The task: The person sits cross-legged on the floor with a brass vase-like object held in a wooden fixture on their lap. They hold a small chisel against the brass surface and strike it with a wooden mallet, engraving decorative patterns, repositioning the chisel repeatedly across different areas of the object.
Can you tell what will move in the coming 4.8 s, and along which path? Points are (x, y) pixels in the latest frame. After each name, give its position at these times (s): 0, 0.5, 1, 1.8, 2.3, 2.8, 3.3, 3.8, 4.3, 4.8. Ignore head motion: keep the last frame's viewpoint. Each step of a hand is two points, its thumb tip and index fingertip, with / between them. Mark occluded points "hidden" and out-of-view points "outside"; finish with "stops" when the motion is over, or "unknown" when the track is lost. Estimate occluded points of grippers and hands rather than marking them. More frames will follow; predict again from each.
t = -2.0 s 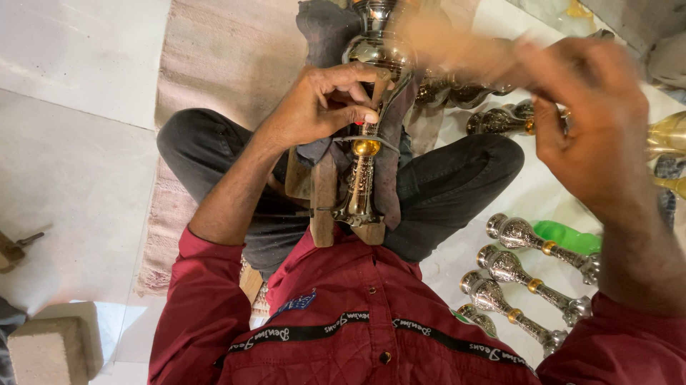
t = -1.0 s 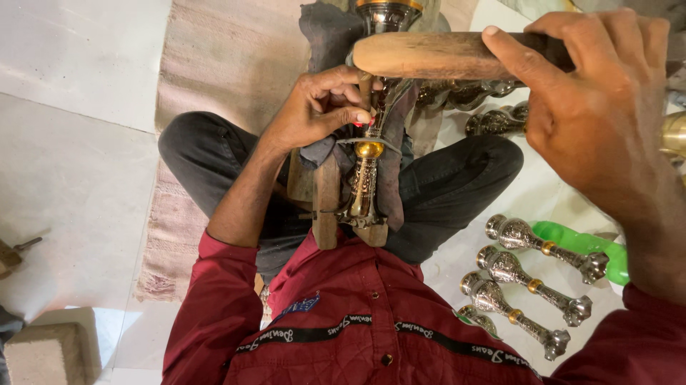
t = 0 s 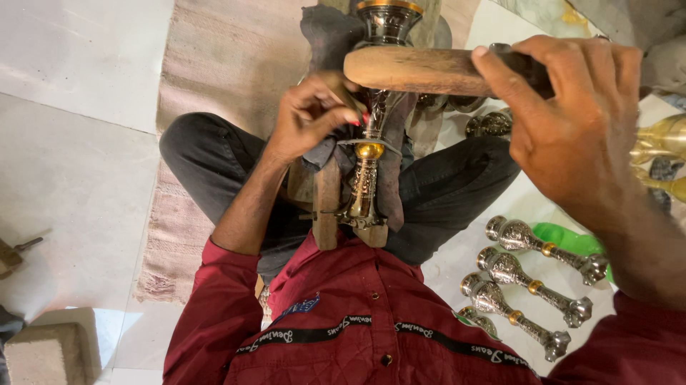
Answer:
wooden mallet stick: (450, 72) (463, 61) (447, 40) (452, 30) (502, 2) (416, 20) (441, 35) (413, 12) (404, 15) (415, 13)
small engraving chisel: (355, 99) (360, 96) (358, 95) (353, 91) (345, 88) (345, 87) (347, 86) (343, 83) stops
left hand: (366, 105)/(365, 74) (369, 113)/(365, 72) (369, 108)/(365, 67) (365, 105)/(360, 59) (365, 98)/(352, 43) (364, 99)/(351, 43) (364, 95)/(351, 45) (369, 92)/(356, 38) (364, 94)/(349, 43) (364, 95)/(355, 52)
right hand: (524, 87)/(490, 57) (499, 104)/(492, 64) (515, 57)/(489, 0) (526, 65)/(496, 17) (504, 36)/(492, 3) (507, 29)/outside (516, 35)/(468, 7) (502, 12)/outside (496, 17)/(456, 0) (502, 28)/(462, 10)

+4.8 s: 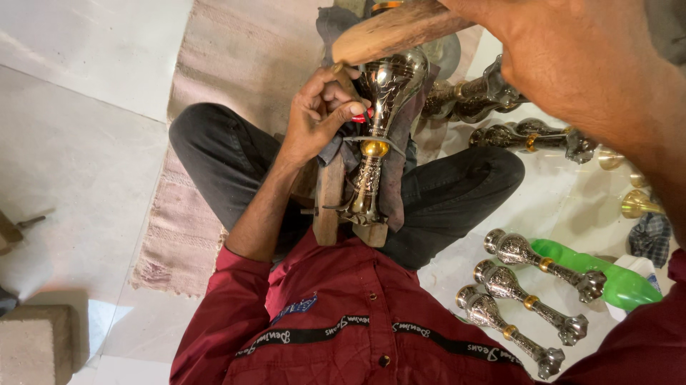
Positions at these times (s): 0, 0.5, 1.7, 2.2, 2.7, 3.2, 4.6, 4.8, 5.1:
wooden mallet stick: (427, 21) (418, 26) (461, 48) (450, 74) (457, 77) (429, 107) (472, 156) (481, 153) (495, 149)
small engraving chisel: (348, 87) (348, 88) (365, 98) (365, 100) (367, 99) (377, 74) (406, 120) (408, 117) (409, 113)
left hand: (372, 98)/(366, 56) (369, 98)/(363, 55) (359, 116)/(365, 74) (354, 117)/(365, 75) (358, 117)/(367, 77) (371, 99)/(386, 66) (377, 123)/(413, 111) (381, 123)/(410, 110) (383, 124)/(401, 106)
right hand: (511, 40)/(472, 21) (500, 34)/(479, 9) (496, 96)/(498, 42) (508, 93)/(491, 53) (508, 108)/(497, 67) (429, 143)/(452, 99) (428, 160)/(477, 125) (441, 157)/(493, 123) (441, 149)/(495, 112)

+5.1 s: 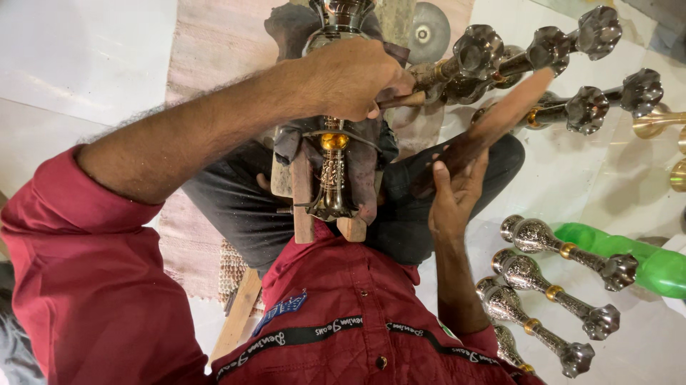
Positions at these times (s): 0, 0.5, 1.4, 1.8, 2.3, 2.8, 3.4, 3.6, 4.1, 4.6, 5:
wooden mallet stick: (488, 128) (442, 120) (453, 122) (473, 121) (462, 110) (521, 89) (452, 101) (435, 105) (447, 104) (447, 90) (476, 84)
small engraving chisel: (400, 102) (400, 101) (399, 107) (399, 107) (395, 97) (387, 95) (388, 93) (383, 95) (377, 103) (372, 99) (369, 95)
left hand: (374, 116)/(391, 95) (375, 114)/(402, 89) (373, 119)/(409, 97) (375, 116)/(410, 97) (374, 113)/(405, 83) (367, 104)/(398, 77) (362, 101)/(399, 76) (355, 99)/(393, 76) (356, 105)/(387, 90) (359, 109)/(386, 88) (353, 106)/(376, 79)
right hand: (429, 135)/(483, 88) (416, 143)/(448, 90) (441, 132)/(484, 89) (445, 134)/(487, 91) (463, 138)/(495, 95) (477, 131)/(532, 94) (466, 146)/(480, 100) (455, 148)/(462, 103) (487, 141)/(495, 101) (495, 129)/(495, 82) (494, 129)/(486, 84)

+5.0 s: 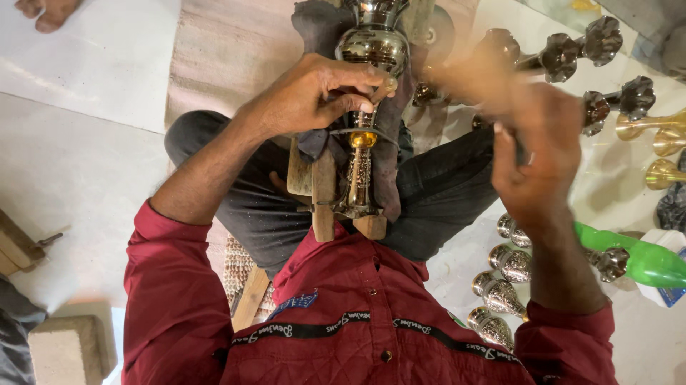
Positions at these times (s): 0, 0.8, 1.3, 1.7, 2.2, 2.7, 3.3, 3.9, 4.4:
wooden mallet stick: (488, 86) (433, 83) (505, 56) (509, 63) (486, 85) (472, 77) (516, 81) (465, 60) (507, 40)
small engraving chisel: (382, 93) (384, 76) (388, 75) (393, 76) (395, 76) (397, 77) (399, 80) (374, 73) (381, 72)
left hand: (365, 104)/(390, 77) (374, 101)/(392, 51) (376, 99)/(395, 53) (380, 99)/(396, 64) (380, 99)/(406, 57) (381, 98)/(407, 59) (383, 97)/(412, 58) (369, 94)/(376, 49) (375, 95)/(385, 47)
right hand: (502, 129)/(500, 86) (460, 122)/(465, 77) (487, 104)/(504, 62) (489, 111)/(513, 65) (486, 113)/(502, 76) (486, 118)/(507, 75) (490, 121)/(509, 80) (496, 102)/(497, 50) (518, 81)/(524, 20)

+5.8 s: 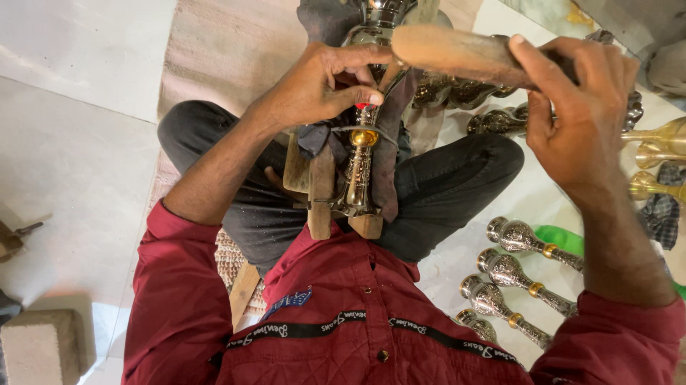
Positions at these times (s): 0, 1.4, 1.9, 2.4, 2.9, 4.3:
wooden mallet stick: (480, 60) (467, 56) (446, 23) (433, 7) (510, 3) (539, 3)
small engraving chisel: (388, 78) (355, 71) (356, 72) stops
left hand: (380, 98)/(397, 54) (372, 88)/(374, 34) (378, 84)/(380, 26) (377, 87)/(381, 34) (379, 86)/(382, 27) (380, 87)/(391, 40)
right hand: (532, 88)/(531, 43) (528, 86)/(501, 48) (510, 43)/outside (515, 28)/outside (516, 38)/(512, 1) (551, 22)/outside

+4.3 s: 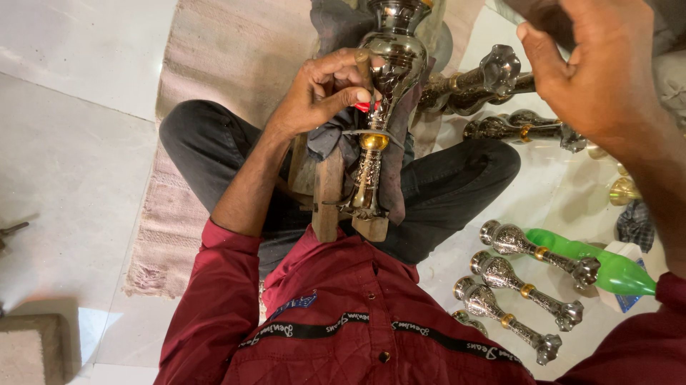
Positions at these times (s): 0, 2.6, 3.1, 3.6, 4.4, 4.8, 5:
wooden mallet stick: (541, 15) hidden hidden hidden (448, 65) (439, 78) (440, 85)
small engraving chisel: (366, 75) (323, 162) (305, 141) (308, 106) (380, 99) stops
left hand: (383, 90)/(397, 45) (338, 163)/(308, 143) (327, 143)/(298, 118) (328, 118)/(312, 93) (373, 117)/(392, 85) (379, 116)/(391, 90) (382, 116)/(396, 87)

